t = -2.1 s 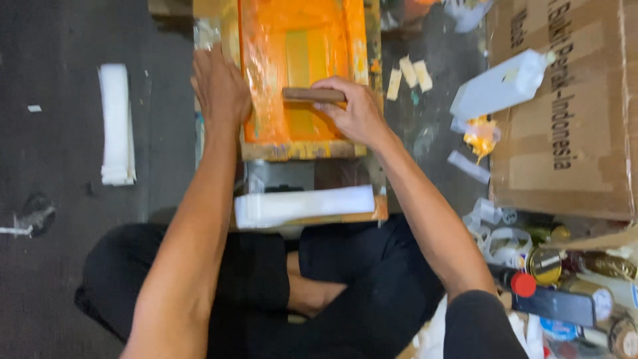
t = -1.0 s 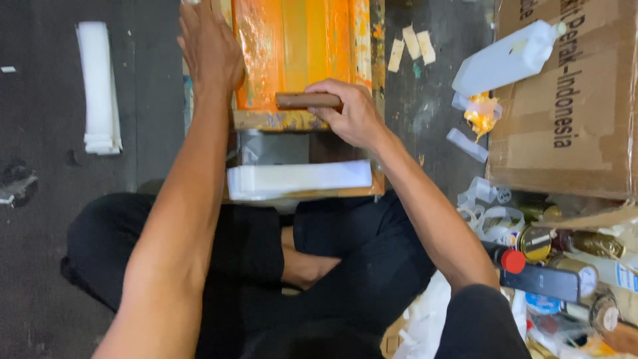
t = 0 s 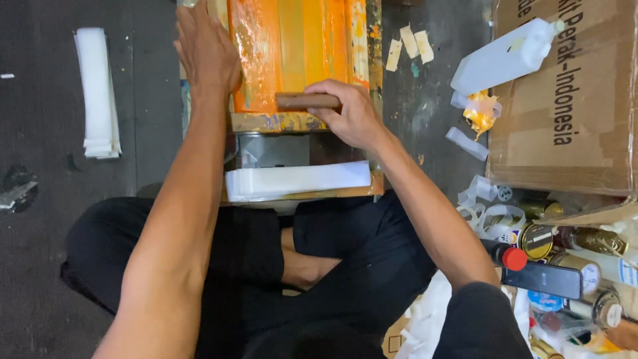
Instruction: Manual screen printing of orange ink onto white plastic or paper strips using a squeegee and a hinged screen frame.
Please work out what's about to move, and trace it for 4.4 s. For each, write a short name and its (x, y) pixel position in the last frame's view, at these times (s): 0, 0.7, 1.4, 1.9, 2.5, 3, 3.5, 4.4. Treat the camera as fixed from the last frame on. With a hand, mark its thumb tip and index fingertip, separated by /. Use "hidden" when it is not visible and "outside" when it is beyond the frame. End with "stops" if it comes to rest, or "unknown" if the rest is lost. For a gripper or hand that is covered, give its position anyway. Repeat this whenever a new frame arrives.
wooden squeegee: (309, 101) (298, 15) (302, 88) (304, 36) (299, 77) (302, 86) (298, 24) (301, 58)
left hand: (214, 25)/(207, 1) (218, 40)/(212, 23) (209, 17)/outside (221, 46)/(213, 26) (213, 29)/(206, 7) (212, 19)/outside (215, 36)/(213, 22) (218, 38)/(211, 20)
right hand: (312, 112)/(305, 95) (305, 31)/(298, 10) (306, 98)/(298, 82) (313, 53)/(309, 32) (301, 88)/(294, 72) (307, 98)/(301, 79) (303, 39)/(295, 21) (307, 71)/(303, 53)

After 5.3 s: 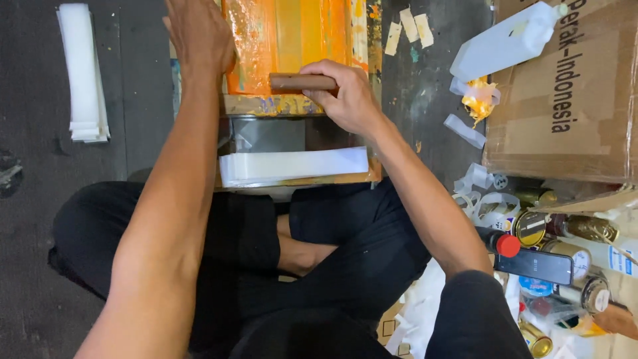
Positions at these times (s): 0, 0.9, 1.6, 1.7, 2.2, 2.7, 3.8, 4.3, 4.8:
wooden squeegee: (303, 83) (299, 31) (328, 66) (369, 48) (362, 60) (369, 45) stops
hinged wooden screen frame with orange ink: (291, 22) (288, 21) (290, 19) (287, 21) (286, 20) (289, 3) outside outside outside
left hand: (204, 5)/outside (210, 12)/outside (208, 13)/outside (205, 12)/outside (207, 5)/outside (208, 49)/(203, 39) outside outside outside
right hand: (309, 94)/(301, 77) (306, 48)/(300, 29) (325, 81)/(328, 57) (361, 64)/(365, 59) (357, 69)/(367, 71) (359, 92)/(388, 73) (303, 132)/(302, 116) (292, 118)/(288, 93) (283, 115)/(285, 102)

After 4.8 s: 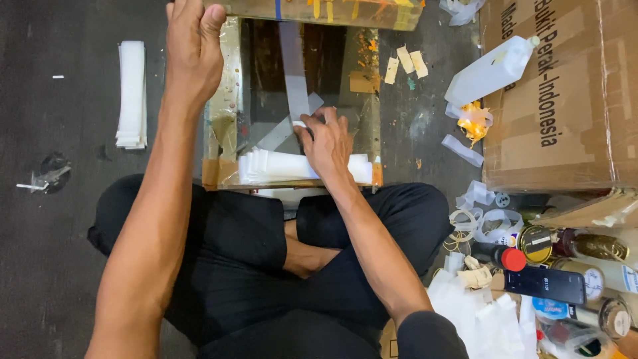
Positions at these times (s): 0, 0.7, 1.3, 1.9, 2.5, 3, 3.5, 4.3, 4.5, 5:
hinged wooden screen frame with orange ink: (304, 5) (303, 61) (303, 42) stops
translucent white plastic strip: (294, 72) (328, 120) (171, 74) (161, 84) (176, 100) (175, 102) (174, 101) hidden hidden hidden
left hand: (222, 9)/(224, 6) (249, 116)/(244, 82) (154, 71)/(189, 96) (158, 135)/(158, 125) (154, 116)/(151, 114) (173, 103)/(168, 99) (175, 103)/(167, 100) (235, 81)/(231, 53) (282, 109)/(282, 86) (284, 163)/(284, 149)
right hand: (300, 129)/(302, 119) (385, 103)/(383, 92) (197, 118)/(190, 101) (168, 95)/(168, 96) (187, 100)/(197, 95) (186, 101)/(193, 99) (184, 102)/(193, 97) (283, 104)/(283, 95) (337, 127)/(335, 119) (308, 162)/(308, 151)

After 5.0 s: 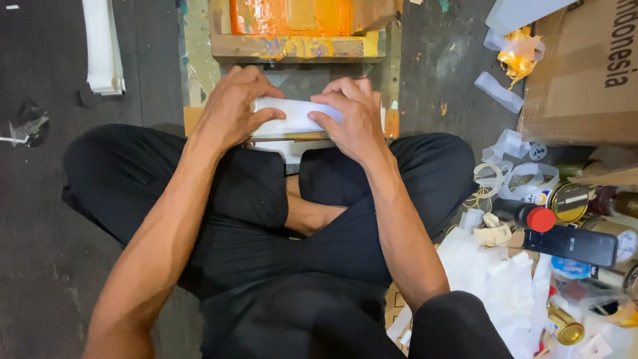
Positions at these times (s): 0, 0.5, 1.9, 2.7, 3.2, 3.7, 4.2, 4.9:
hinged wooden screen frame with orange ink: (294, 14) (294, 14) outside outside outside outside outside outside
translucent white plastic strip: (295, 112) (304, 112) (341, 120) outside outside outside outside hidden
left hand: (282, 117)/(281, 99) (281, 95)/(279, 95) (232, 23)/outside outside outside outside outside (226, 46)/(210, 17)
right hand: (312, 116)/(312, 103) (325, 111)/(331, 110) (341, 110)/(332, 112) (285, 39)/(284, 23) (297, 38)/(297, 25) (300, 42)/(296, 30) (302, 44)/(299, 30) (318, 62)/(309, 50)

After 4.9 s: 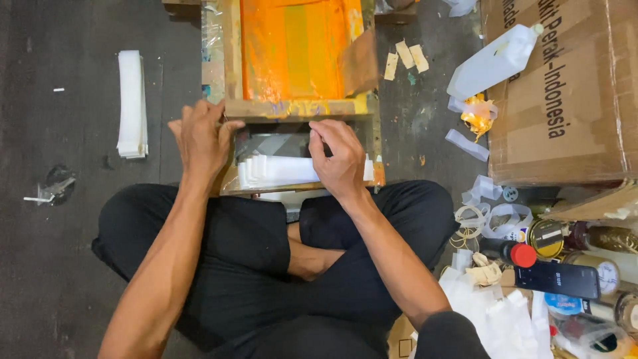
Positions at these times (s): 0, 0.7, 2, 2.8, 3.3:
wooden squeegee: (360, 63) (358, 92) (312, 107) (310, 43) (313, 105)
hinged wooden screen frame with orange ink: (296, 42) (300, 58) (304, 67) stops
left hand: (243, 120)/(231, 101) (268, 80)/(233, 68) (254, 56)/(240, 39) (254, 59)/(240, 50) (253, 55)/(235, 39)
right hand: (315, 129)/(308, 121) (340, 107)/(369, 101) (320, 119)/(312, 105) (315, 57)/(308, 40) (325, 117)/(313, 99)

